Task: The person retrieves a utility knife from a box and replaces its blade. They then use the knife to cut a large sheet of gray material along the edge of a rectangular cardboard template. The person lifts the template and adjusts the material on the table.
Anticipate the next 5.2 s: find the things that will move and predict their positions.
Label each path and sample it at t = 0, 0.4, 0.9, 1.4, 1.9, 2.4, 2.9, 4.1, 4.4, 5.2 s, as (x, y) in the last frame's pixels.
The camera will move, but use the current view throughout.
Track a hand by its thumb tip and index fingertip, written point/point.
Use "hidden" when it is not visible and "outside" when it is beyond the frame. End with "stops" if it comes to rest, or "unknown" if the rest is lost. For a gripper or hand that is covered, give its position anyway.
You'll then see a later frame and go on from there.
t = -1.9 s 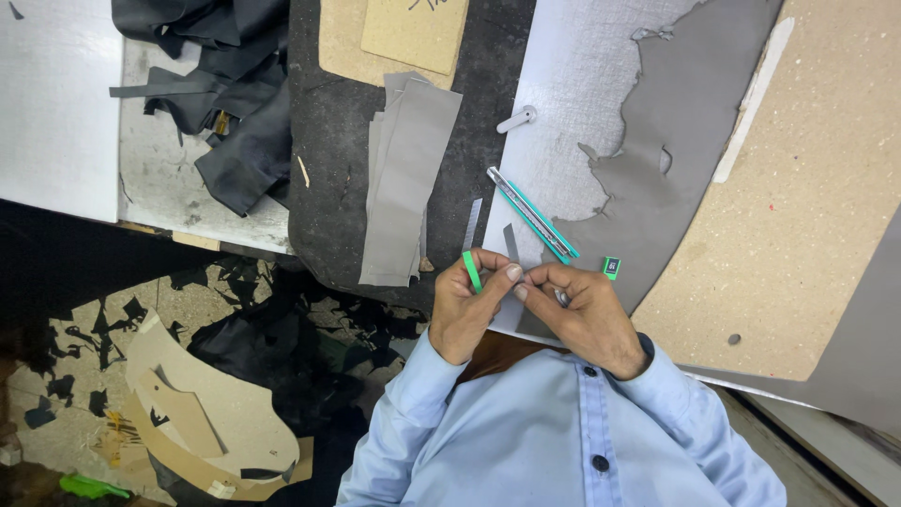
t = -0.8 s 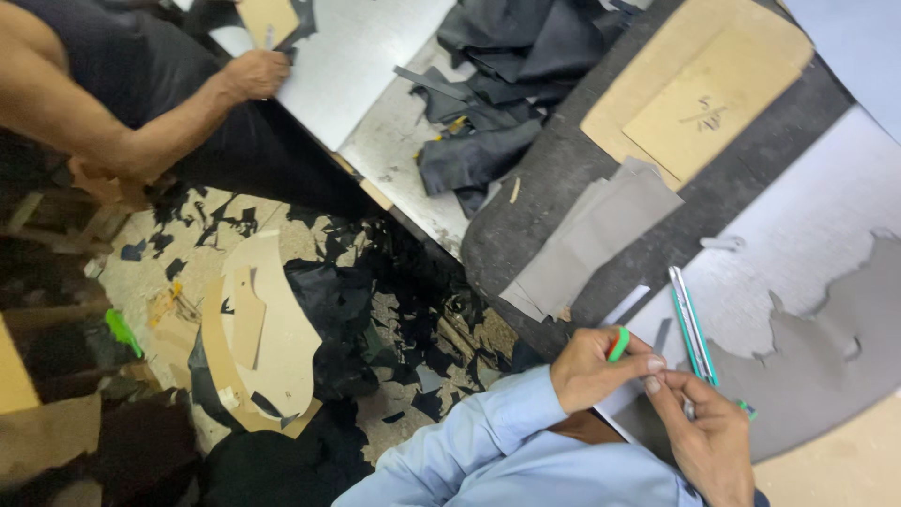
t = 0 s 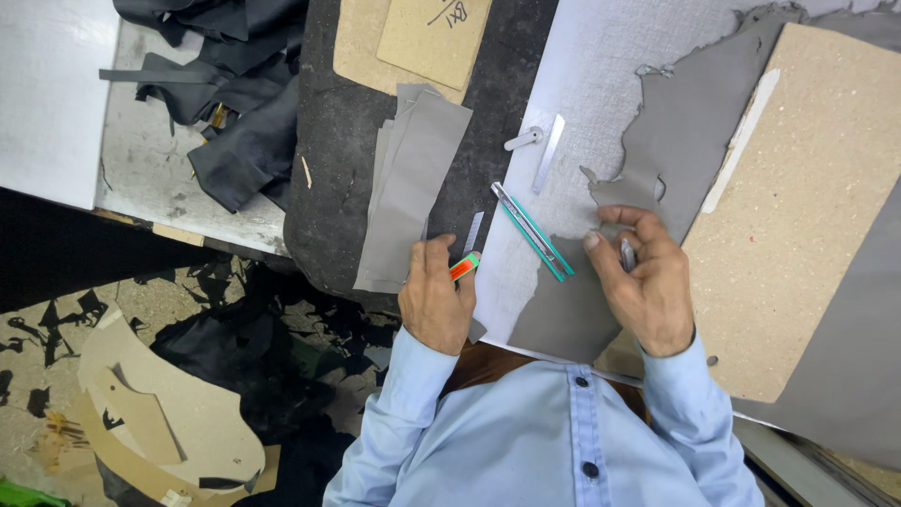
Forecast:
green blade case with orange label: (463, 266) (456, 264) (434, 263) (456, 255) (455, 257) (463, 262) (464, 267) (459, 250) (465, 242) (469, 243)
silver snap-off blade: (472, 235) (475, 237) (480, 241) (509, 235) (508, 242) (523, 246) (541, 253) (561, 149) stops
silver snap-off blade: (472, 235) (474, 238) (478, 241) (505, 235) (503, 242) (515, 247) (515, 249) (508, 238) (515, 231) (518, 226)
small gray blade slider: (628, 255) (602, 273) (579, 277) (564, 284) (555, 283) (559, 283) hidden hidden (565, 260) (552, 269)
left hand: (470, 262)/(450, 239) (458, 256)/(446, 245) (469, 253)/(470, 253) (505, 257)/(502, 235) (504, 259)/(500, 228) (514, 262)/(504, 231) (513, 263)/(497, 230) (511, 255)/(499, 228) (517, 244)/(506, 219) (521, 237)/(508, 214)
right hand: (593, 241)/(605, 217) (599, 289)/(594, 251) (584, 286)/(571, 265) (566, 296)/(557, 270) (557, 295)/(545, 270) (538, 288)/(532, 273) (545, 283)/(545, 279) (621, 248)/(612, 224) (576, 275)/(569, 250) (548, 280)/(541, 257)

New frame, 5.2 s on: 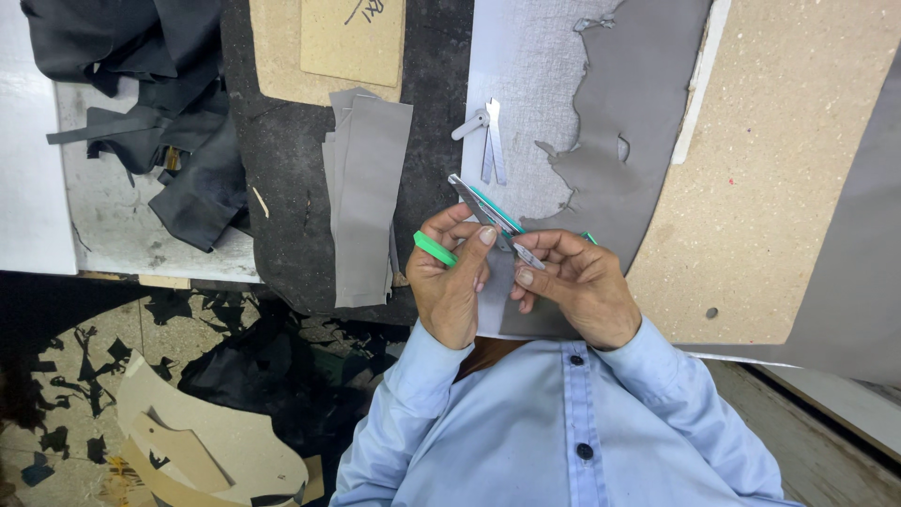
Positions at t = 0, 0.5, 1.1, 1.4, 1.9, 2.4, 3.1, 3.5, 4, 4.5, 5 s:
teal utility knife: (493, 211) (493, 211) (493, 211) (493, 211) (493, 211) (459, 212) (462, 210) (463, 209) (489, 224) (491, 218) (501, 227)
green blade case with orange label: (435, 249) (435, 251) (437, 252) (435, 254) (436, 240) (427, 211) (415, 208) (417, 209) (441, 219) (441, 223) (455, 228)
silver snap-off blade: (483, 220) (483, 221) (483, 219) (482, 220) (582, 222) (567, 254) (534, 263) (525, 259) (506, 242) (503, 235) (496, 230)
small gray blade slider: (528, 256) (515, 249) (511, 253) (507, 250) (612, 254) (600, 280) (594, 292) (587, 289) (567, 280) (547, 271) (539, 273)
left hand: (485, 233)/(470, 210) (484, 233)/(468, 208) (487, 233)/(467, 208) (487, 234)/(458, 209) (478, 219)/(458, 226) (453, 191)/(438, 199) (445, 191)/(429, 208) (447, 192)/(431, 208) (473, 209)/(476, 206) (473, 215)/(484, 209) (485, 221)/(496, 220)
right hand: (525, 269)/(515, 246) (526, 256)/(502, 246) (519, 261)/(500, 249) (513, 254)/(506, 258) (615, 256)/(607, 260) (604, 285)/(596, 286) (568, 284)/(564, 290) (566, 282)/(559, 286) (545, 269)/(538, 274) (557, 279)/(543, 245) (547, 285)/(533, 240)

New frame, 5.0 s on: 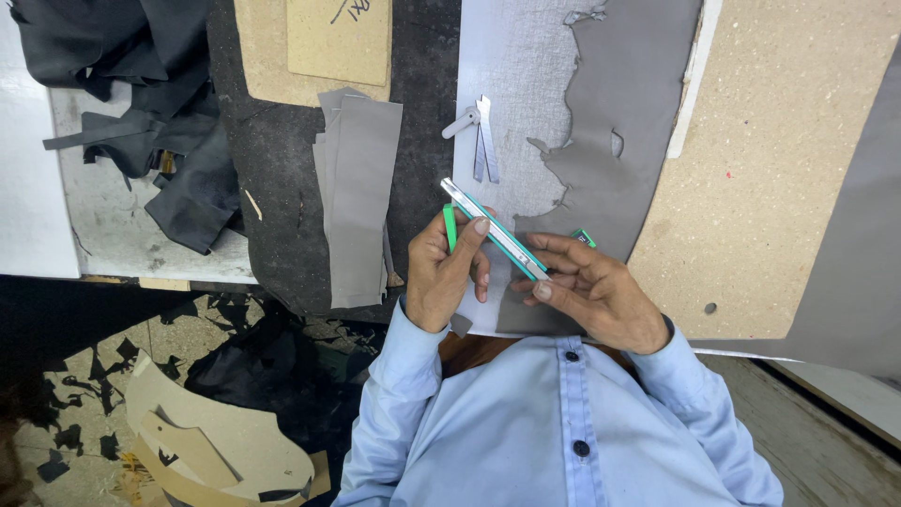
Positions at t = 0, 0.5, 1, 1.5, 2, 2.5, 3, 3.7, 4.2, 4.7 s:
teal utility knife: (494, 230) (502, 231) (501, 233) (501, 230) (482, 226) (452, 219) (453, 219) (428, 225) (439, 214) (459, 218)
green blade case with orange label: (450, 228) (463, 237) (467, 248) (473, 250) (450, 238) (426, 243) (428, 242) (403, 247) (413, 237) (426, 237)
silver snap-off blade: (493, 230) (486, 218) (483, 217) (482, 210) (451, 208) (413, 207) (418, 208) (392, 216) (405, 205) (419, 205)
small gray blade slider: (536, 273) (520, 251) (520, 253) (517, 251) (514, 249) (488, 232) (492, 233) (469, 237) (480, 228) (495, 232)
gray knife end cap with clip: (460, 123) (460, 123) (460, 123) (460, 123) (460, 123) (460, 123) (460, 123) (463, 122) (526, 235) (529, 243)
left hand: (480, 222)/(492, 220) (494, 234)/(506, 229) (497, 241)/(515, 229) (517, 255)/(515, 227) (489, 238)/(488, 217) (454, 224)/(449, 206) (460, 226)/(455, 210) (440, 232)/(433, 216) (449, 223)/(443, 206) (469, 225)/(461, 210)
right hand: (544, 285)/(530, 240) (545, 273)/(530, 259) (539, 272)/(535, 273) (535, 272)/(528, 266) (540, 274)/(536, 241) (561, 291)/(564, 278) (578, 243)/(586, 225) (473, 126)/(466, 103) (549, 232)/(534, 226) (542, 234)/(539, 232)

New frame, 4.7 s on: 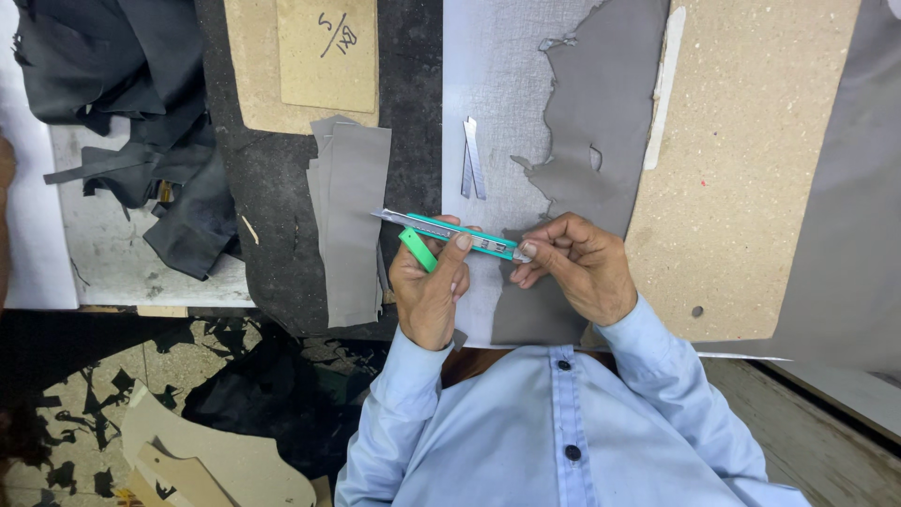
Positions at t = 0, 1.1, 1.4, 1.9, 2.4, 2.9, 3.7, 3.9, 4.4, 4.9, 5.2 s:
teal utility knife: (452, 234) (452, 270) (447, 254) (439, 226) stops
green blade case with orange label: (421, 253) (422, 271) (429, 195) (426, 174) (415, 195) (454, 243) (458, 244) (457, 243) (470, 254) (482, 253) (487, 259)
silver snap-off blade: (467, 159) (467, 159) (467, 159) (465, 154) (459, 169) (495, 232) (496, 230) (495, 229) (500, 234) (498, 232) (500, 239)
silver snap-off blade: (476, 159) (476, 159) (476, 159) (452, 157) (444, 175) (512, 222) stops
gray knife end cap with clip: (522, 253) hidden hidden (444, 311) (444, 311) hidden hidden hidden hidden hidden hidden
left hand: (462, 240)/(454, 225) (462, 272)/(442, 267) (479, 196)/(424, 188) (462, 183)/(436, 169) (458, 193)/(451, 192) (508, 247)/(495, 248) (508, 249)/(495, 250) (508, 248)/(492, 250) (494, 246)/(490, 234) (497, 252)/(492, 234) (497, 260)/(495, 241)
right hand: (535, 244)/(531, 243) (512, 211)/(507, 186) (536, 233)/(535, 211) (573, 240)/(573, 224) (555, 244)/(556, 226) (520, 225)/(532, 180) (525, 228)/(533, 176) (522, 227)/(532, 177) (524, 227)/(533, 187) (524, 228)/(533, 181) (521, 244)/(530, 193)

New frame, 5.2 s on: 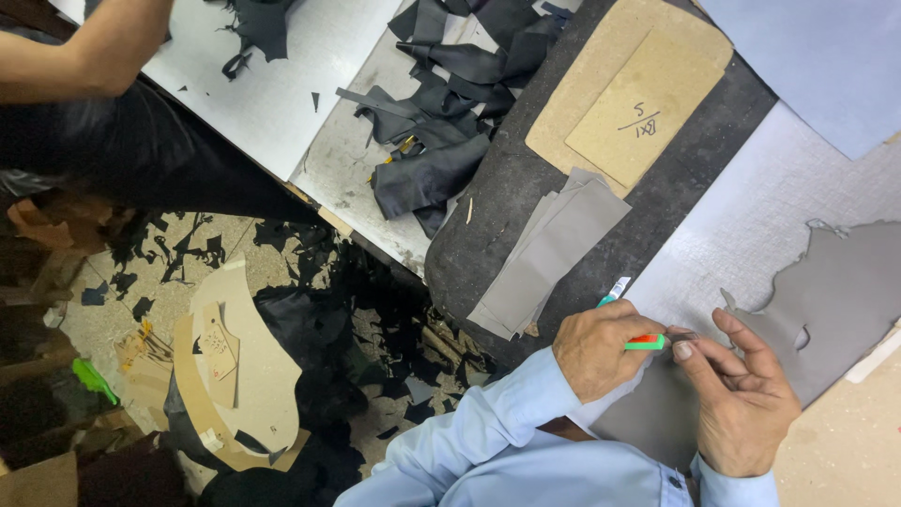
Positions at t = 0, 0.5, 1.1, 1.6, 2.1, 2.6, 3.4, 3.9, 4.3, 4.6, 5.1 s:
green blade case with orange label: (645, 341) (661, 342) (617, 301) (625, 309) (627, 280) (640, 280) (632, 304) (635, 317) (631, 315) stops
silver snap-off blade: (680, 332) (700, 326) hidden hidden (719, 330) (722, 316) (720, 307) (717, 308) (717, 310) (716, 312) (709, 316)
silver snap-off blade: (684, 331) (703, 325) hidden hidden (721, 333) (723, 318) (722, 310) (719, 311) (718, 313) (716, 314) (710, 318)
left hand: (655, 348)/(662, 332) (667, 348)/(666, 339) (637, 316)/(646, 289) (634, 298)/(644, 293) (625, 264)/(646, 261) (627, 269)/(637, 260) (669, 303)/(671, 317) (668, 307)/(668, 330) (662, 311)/(662, 331) stops
right hand: (685, 349)/(717, 319) (698, 333)/(732, 318) (706, 344)/(748, 332) (707, 340)/(750, 327) (722, 340)/(761, 313) (731, 323)/(762, 300) (723, 313)/(751, 289) (721, 315)/(754, 290) (717, 315)/(747, 292) (729, 316)/(755, 293) (728, 318)/(760, 296)

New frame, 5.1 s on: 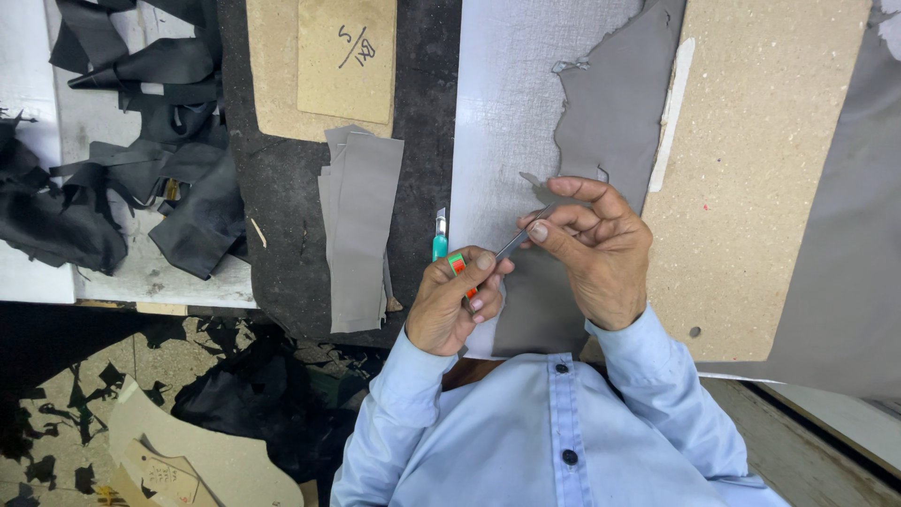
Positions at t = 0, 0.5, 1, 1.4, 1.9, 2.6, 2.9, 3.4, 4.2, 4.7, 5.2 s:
green blade case with orange label: (465, 277) (446, 251) (480, 253) (499, 254) (501, 256) (443, 290) (467, 313) (451, 334) (415, 331) (403, 326) (394, 328)
small green case cap: (580, 254) (580, 254) (580, 254) (580, 254) (580, 254) (566, 251) (522, 288) (491, 325) (460, 318) (446, 315) (433, 315)
silver snap-off blade: (522, 237) (572, 242) (597, 222) (587, 222) (552, 241) hidden hidden hidden hidden hidden hidden
silver snap-off blade: (524, 238) (575, 242) (600, 223) (590, 222) (555, 241) hidden hidden hidden hidden hidden hidden
left hand: (482, 254)/(497, 268) (430, 236)/(450, 218) (461, 264)/(461, 249) (476, 268)/(477, 252) (479, 270)/(478, 253) (426, 303)/(422, 288) (444, 324)/(444, 309) (426, 344)/(427, 325) (393, 340)/(394, 322) (377, 337)/(378, 318) (372, 343)/(371, 325)
right hand: (541, 225)/(555, 184) (598, 236)/(623, 198) (624, 216)/(652, 179) (613, 215)/(646, 182) (563, 257)/(600, 197) (571, 263)/(569, 236) (544, 292)/(530, 270) (507, 321)/(490, 308) (476, 310)/(460, 301) (460, 310)/(446, 298) (447, 313)/(437, 299)

